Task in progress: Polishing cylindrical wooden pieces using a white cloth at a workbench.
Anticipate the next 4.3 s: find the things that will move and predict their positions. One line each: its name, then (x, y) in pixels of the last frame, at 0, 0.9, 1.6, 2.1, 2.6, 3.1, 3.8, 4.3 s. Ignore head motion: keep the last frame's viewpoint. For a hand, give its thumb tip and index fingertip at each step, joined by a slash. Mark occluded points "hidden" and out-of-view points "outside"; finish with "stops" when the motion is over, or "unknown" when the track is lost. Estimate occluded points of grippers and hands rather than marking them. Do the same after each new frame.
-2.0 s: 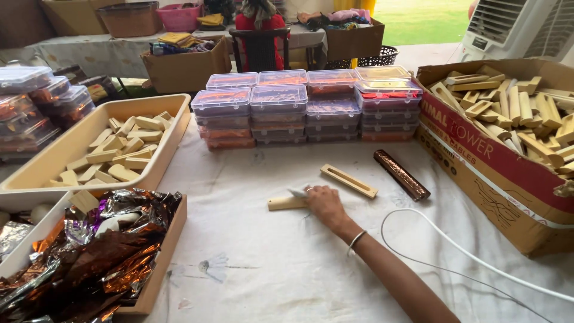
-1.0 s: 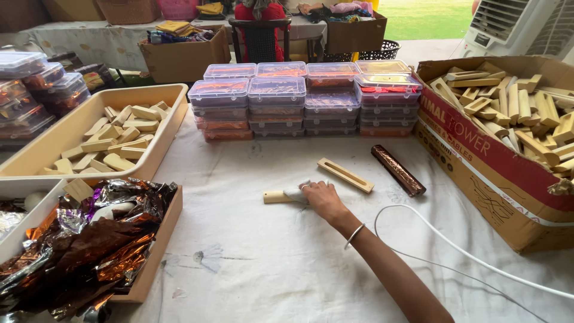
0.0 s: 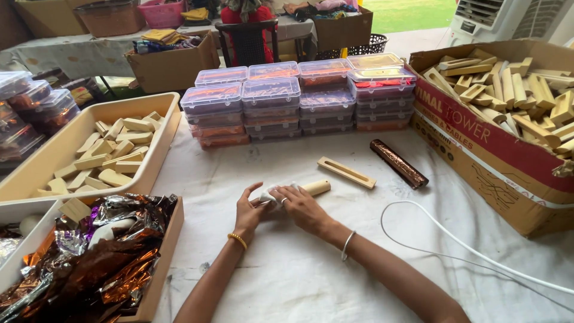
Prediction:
white polishing cloth: (272, 196) (281, 194) (312, 193) (294, 199) (299, 194) (304, 173) (308, 185) (305, 185)
slotted wooden piece: (300, 192) (304, 191) (295, 195) (302, 197) (285, 201) (299, 194) (298, 199) (299, 202)
left hand: (273, 202)/(265, 183) (279, 202)/(273, 186) (277, 201)/(276, 191) (287, 208)/(284, 195) (289, 205)/(284, 193) (302, 211)/(292, 183) (296, 210)/(292, 187) (295, 215)/(294, 199)
right hand: (287, 202)/(273, 189) (288, 202)/(287, 190) (319, 196)/(314, 188) (299, 205)/(295, 194) (301, 200)/(300, 190) (310, 183)/(307, 172) (311, 183)/(311, 173) (308, 181)/(312, 184)

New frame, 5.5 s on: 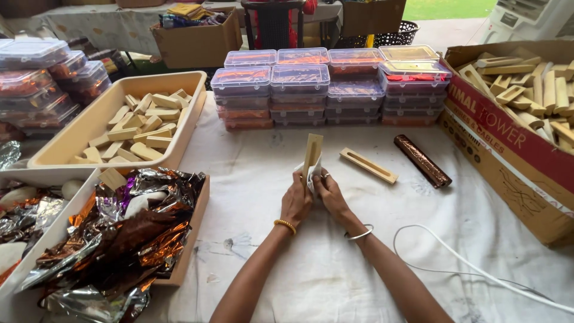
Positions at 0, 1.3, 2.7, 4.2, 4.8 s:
white polishing cloth: (311, 173) (347, 178) (324, 189) (332, 188) (330, 187)
slotted wooden piece: (312, 160) (338, 174) (328, 160) (335, 165) (331, 162)
left hand: (307, 180)/(302, 174) (325, 201)/(326, 180) (317, 196)/(316, 171) (324, 199)/(325, 178) (323, 197)/(321, 179)
right hand: (317, 178)/(312, 169) (346, 170)/(347, 162) (325, 185)/(324, 177) (334, 178)/(335, 178) (331, 179)/(329, 176)

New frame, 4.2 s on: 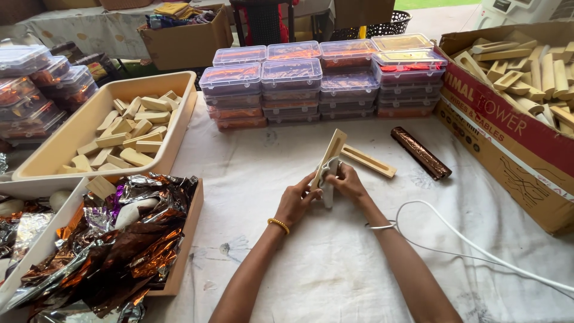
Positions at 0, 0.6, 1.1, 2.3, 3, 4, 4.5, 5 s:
white polishing cloth: (328, 181) (326, 181) (325, 171) (358, 174) (364, 176) (346, 188) (321, 175) (343, 160)
slotted wooden piece: (330, 158) (326, 156) (331, 155) (337, 180) (335, 183) (291, 161) (288, 158) (297, 152)
left hand: (321, 193)/(320, 172) (319, 191)/(317, 173) (318, 189)/(315, 178) (320, 189)/(321, 190) (309, 189)/(310, 192) (276, 165)/(274, 169) (272, 166)/(275, 164) (282, 168)/(280, 156)
right hand: (330, 172)/(331, 171) (326, 172)/(324, 170) (331, 159)/(325, 163) (397, 150)/(366, 152) (394, 145)/(364, 148) (328, 161)/(351, 148) (345, 151)/(342, 149) (346, 157)/(350, 152)

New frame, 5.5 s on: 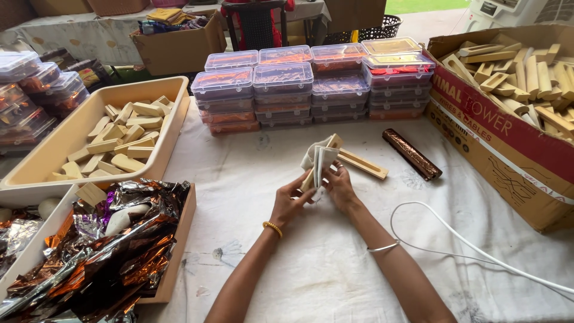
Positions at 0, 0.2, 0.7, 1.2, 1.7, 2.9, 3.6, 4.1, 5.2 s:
white polishing cloth: (320, 160) (340, 150) (320, 165) (345, 169) (350, 165) (331, 168) (321, 179) (309, 206) (340, 173)
slotted wooden piece: (320, 162) (325, 177) (327, 164) (333, 183) (334, 182) (327, 172) (331, 153) (288, 178) (321, 182)
left hand: (314, 191)/(309, 170) (320, 200)/(317, 176) (312, 194)/(311, 176) (326, 200)/(323, 181) (320, 198)/(314, 177) (308, 188)/(299, 170) (287, 169)/(289, 167) (280, 166)/(275, 150) (306, 189)/(302, 183)
right hand: (322, 167)/(321, 157) (344, 156)/(338, 152) (323, 163)/(319, 161) (350, 154)/(342, 157) (359, 150)/(347, 162) (330, 161)/(327, 157) (329, 157)/(317, 164) (291, 195)/(293, 199) (349, 156)/(338, 171)

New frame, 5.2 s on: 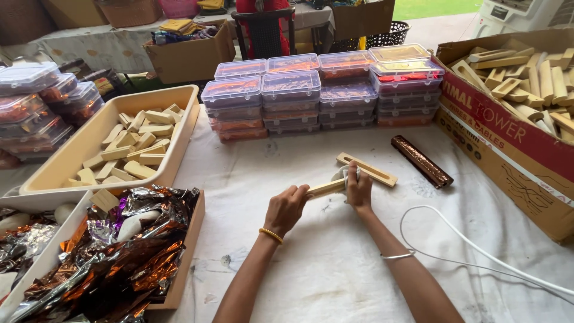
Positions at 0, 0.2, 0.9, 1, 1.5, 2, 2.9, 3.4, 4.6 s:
white polishing cloth: (345, 179) (344, 180) (348, 178) (347, 180) (328, 176) (333, 174) (331, 172) (335, 173) (346, 183)
slotted wooden piece: (326, 188) (327, 196) (326, 193) (323, 191) (316, 183) (320, 189) (329, 176) (331, 181) (345, 184)
left hand: (311, 195)/(307, 189) (310, 199)/(313, 211) (309, 194)/(307, 201) (309, 196)/(305, 200) (307, 191)/(303, 193) (312, 195)/(308, 197) (317, 200)/(312, 188) (319, 200)/(314, 201) (327, 205)/(331, 213)
right hand: (353, 163)/(343, 177) (351, 167)/(343, 180) (351, 165)/(347, 182) (348, 165)/(346, 185) (337, 166)/(329, 160) (340, 165)/(333, 167) (341, 170)/(340, 167) (346, 173)/(346, 170) (344, 165)/(340, 166)

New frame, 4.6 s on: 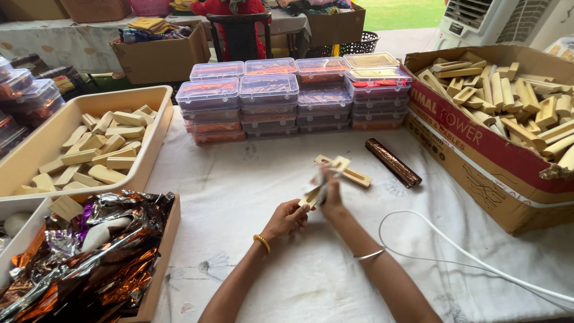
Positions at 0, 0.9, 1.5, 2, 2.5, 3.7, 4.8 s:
white polishing cloth: (324, 182) (310, 186) (331, 181) (298, 191) (302, 191) (325, 175) (294, 189)
slotted wooden piece: (323, 184) (319, 175) (323, 189) (284, 184) (284, 189) (290, 177) (233, 177)
slotted wooden piece: (346, 172) (346, 172) (346, 172) (346, 172) (346, 172) (346, 172) (275, 194)
left hand: (306, 204)/(310, 213) (304, 208)/(302, 200) (304, 197)/(314, 212) (262, 176)/(261, 162) (287, 185)/(288, 175) (277, 185)/(270, 176) (277, 205)/(265, 183)
right hand: (322, 165)/(318, 166) (308, 169)/(308, 174) (341, 158)/(335, 164) (291, 194)/(296, 184) (300, 189)/(302, 183) (330, 161)/(329, 166) (304, 196)/(289, 188)

